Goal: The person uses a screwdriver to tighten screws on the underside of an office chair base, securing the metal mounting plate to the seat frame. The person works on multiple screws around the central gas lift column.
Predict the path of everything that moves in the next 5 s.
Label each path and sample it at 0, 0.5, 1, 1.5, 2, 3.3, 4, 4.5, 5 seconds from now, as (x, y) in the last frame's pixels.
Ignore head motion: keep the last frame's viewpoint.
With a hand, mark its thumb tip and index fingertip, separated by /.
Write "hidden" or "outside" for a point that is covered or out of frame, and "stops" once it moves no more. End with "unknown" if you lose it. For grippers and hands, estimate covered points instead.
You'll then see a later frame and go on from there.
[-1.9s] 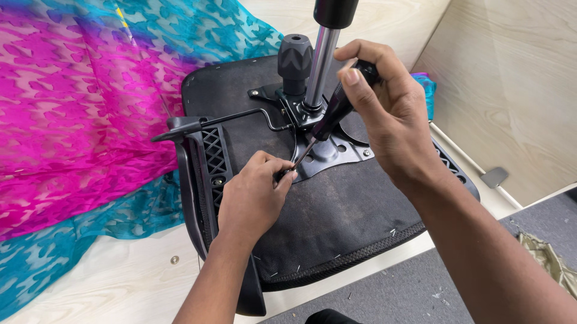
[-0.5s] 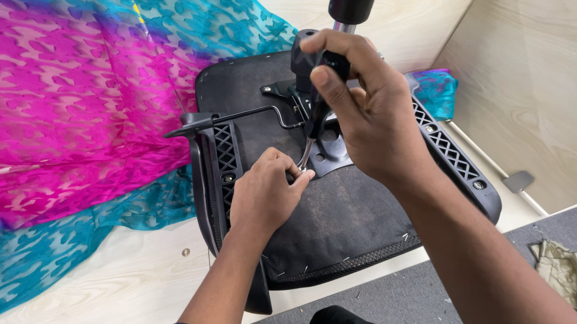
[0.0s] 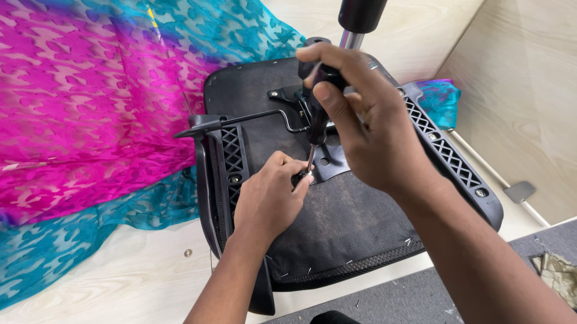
black-handled screwdriver: (319, 117) (324, 115) (331, 112) (321, 116) (360, 111) (390, 167) stops
right hand: (319, 92)/(308, 60) (331, 85)/(314, 62) (346, 70)/(330, 61) (317, 78)/(311, 63) (371, 82)/(383, 48) (385, 125)/(390, 120) stops

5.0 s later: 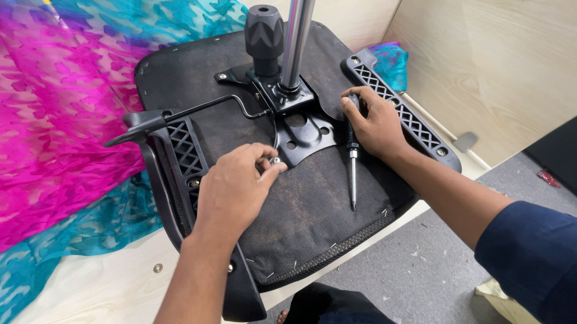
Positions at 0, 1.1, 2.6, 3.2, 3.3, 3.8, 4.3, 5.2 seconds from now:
left hand: (282, 168)/(271, 159) (284, 167)/(269, 153) (275, 157)/(274, 158) (278, 164)/(271, 161) (282, 169)/(268, 164) (277, 163)/(271, 164) (275, 166)/(275, 159) (279, 161)/(265, 166)

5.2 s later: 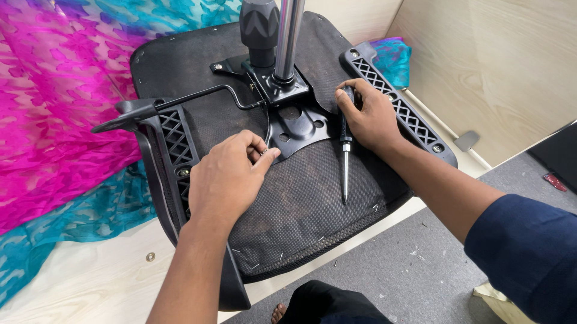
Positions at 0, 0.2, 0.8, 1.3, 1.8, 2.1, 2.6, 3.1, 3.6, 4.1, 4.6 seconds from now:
black-handled screwdriver: (346, 140) (346, 140) (346, 140) (348, 141) (346, 140) (350, 141) (352, 159) (353, 158) stops
dark screw with silver head: (266, 150) (266, 150) (267, 151) (264, 155) hidden hidden hidden (125, 253) (144, 247) (153, 264) (151, 266)
left hand: (275, 155)/(262, 160) (277, 149)/(256, 164) (270, 154)/(266, 153) (279, 156)/(260, 162) (253, 148)/(254, 149) (226, 152)/(225, 151) (141, 169)/(138, 168) (123, 233)/(128, 241) (141, 231)/(144, 240) (150, 253)/(146, 260) (119, 232)/(126, 242)
right hand: (338, 94)/(342, 91) (338, 94)/(342, 91) (339, 94)/(343, 91) (340, 95)/(343, 92) (339, 94)/(342, 92) (345, 93)/(345, 90) (336, 112)/(334, 108) stops

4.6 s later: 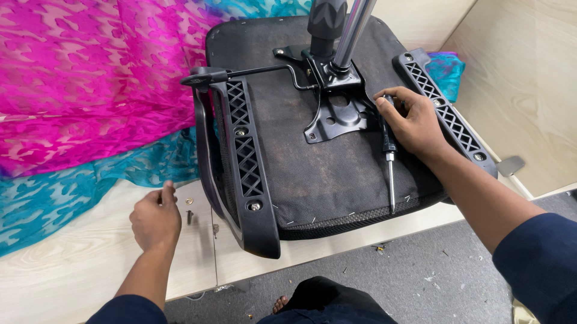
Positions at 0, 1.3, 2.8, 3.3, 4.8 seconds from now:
black-handled screwdriver: (389, 148) (402, 127) (452, 72) (460, 67) (457, 69)
left hand: (171, 183)/(174, 194) (352, 137)/(350, 120) (388, 138)/(383, 116) (399, 131)/(392, 124) (395, 130)/(387, 129)
right hand: (379, 102)/(378, 101) (407, 94)/(419, 72) (462, 44)/(521, 7) (460, 46)/outside (455, 46)/(499, 12)

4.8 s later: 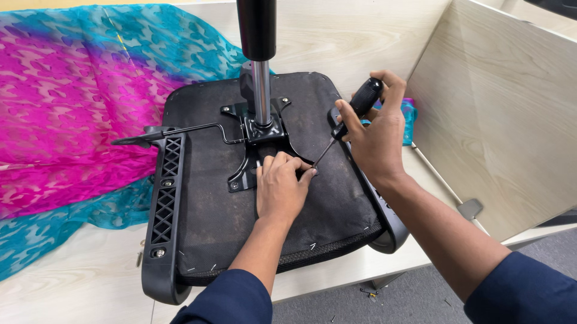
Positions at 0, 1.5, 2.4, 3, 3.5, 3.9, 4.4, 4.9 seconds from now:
black-handled screwdriver: (346, 122) (335, 121) (340, 123) (331, 118) (335, 118) (335, 121) (330, 117) (337, 115)
right hand: (340, 103)/(370, 75) (335, 89)/(328, 74) (332, 87)/(352, 99) (324, 83)/(334, 87) (336, 85)/(341, 78) (335, 95)/(333, 75) (322, 89)/(318, 51) (331, 87)/(335, 54)

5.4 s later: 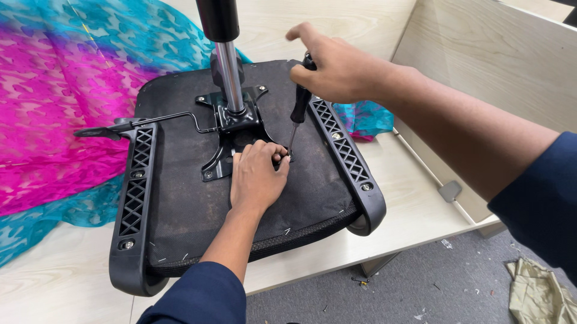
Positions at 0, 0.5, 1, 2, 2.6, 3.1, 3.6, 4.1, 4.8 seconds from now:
black-handled screwdriver: (301, 103) (300, 108) (310, 105) (306, 107) (313, 109) (311, 111) (305, 107) (302, 105) (312, 108)
right hand: (294, 70)/(292, 37) (294, 70)/(291, 54) (306, 64)/(304, 63) (298, 71)/(298, 42) (310, 90)/(311, 54) (312, 100)/(302, 71) (298, 86)/(297, 42) (291, 85)/(294, 47) (306, 78)/(341, 78)

